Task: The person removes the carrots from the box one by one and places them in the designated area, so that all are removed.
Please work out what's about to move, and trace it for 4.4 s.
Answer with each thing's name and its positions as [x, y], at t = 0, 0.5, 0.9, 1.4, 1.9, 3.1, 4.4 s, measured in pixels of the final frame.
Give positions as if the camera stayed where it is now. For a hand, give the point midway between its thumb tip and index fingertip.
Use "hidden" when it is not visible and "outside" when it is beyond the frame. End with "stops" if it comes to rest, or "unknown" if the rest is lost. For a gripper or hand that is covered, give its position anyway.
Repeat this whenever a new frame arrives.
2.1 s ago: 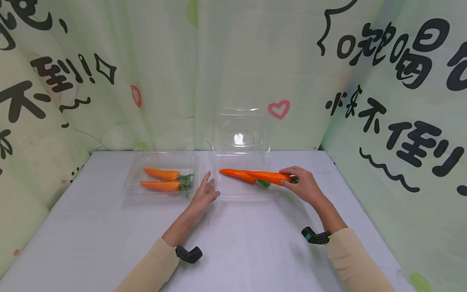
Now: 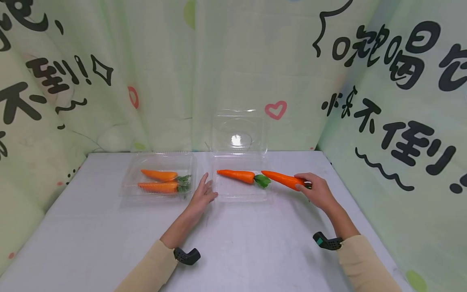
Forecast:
orange carrot with green leaves: [287, 181] [290, 183] [293, 184] [294, 188] [291, 192] stops
right hand: [300, 180] [304, 182] [307, 182] [308, 186] [303, 189] [295, 182] [271, 174]

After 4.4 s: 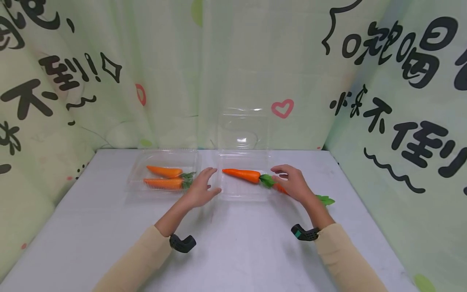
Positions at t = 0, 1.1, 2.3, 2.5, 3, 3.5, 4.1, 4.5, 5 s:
right hand: [277, 173] [263, 173] [257, 175] [256, 176] [256, 178] [256, 177] [256, 177] [257, 175] [259, 173]

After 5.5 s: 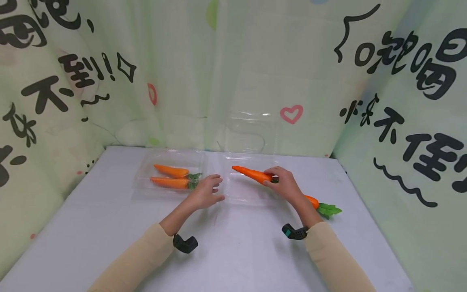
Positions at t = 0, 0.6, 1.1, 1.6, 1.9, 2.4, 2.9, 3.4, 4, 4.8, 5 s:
orange carrot with green leaves: [255, 174] [257, 174] [259, 174] [261, 174] [264, 174] [268, 174] [274, 175] [277, 175] stops

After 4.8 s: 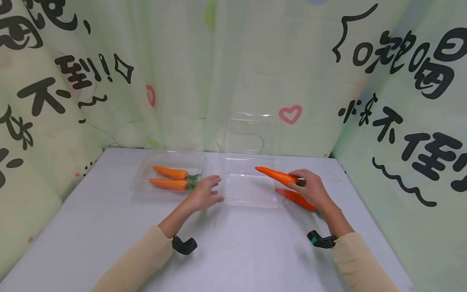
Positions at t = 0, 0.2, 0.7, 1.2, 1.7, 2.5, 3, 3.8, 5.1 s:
orange carrot with green leaves: [279, 176] [279, 176] [280, 176] [279, 175] [278, 175] [277, 175] [279, 175] [290, 177] [305, 185]

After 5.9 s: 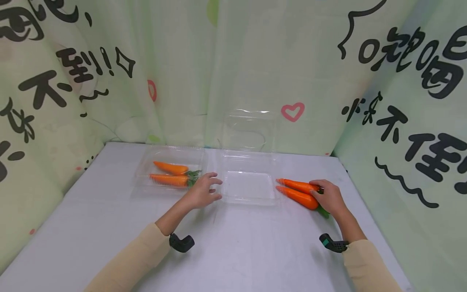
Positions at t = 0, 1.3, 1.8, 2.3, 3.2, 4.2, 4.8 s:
right hand: [314, 186] [279, 175] [265, 173] [252, 172] [231, 173] [212, 174] [203, 174]

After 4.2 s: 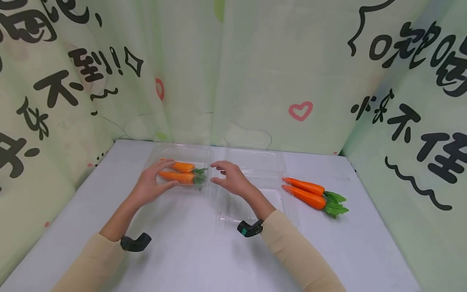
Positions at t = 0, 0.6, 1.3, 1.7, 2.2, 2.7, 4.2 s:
left hand: [184, 172] [177, 171] [170, 169] [166, 168] [165, 170] [165, 170] [160, 171]
right hand: [218, 173] [209, 172] [208, 170] stops

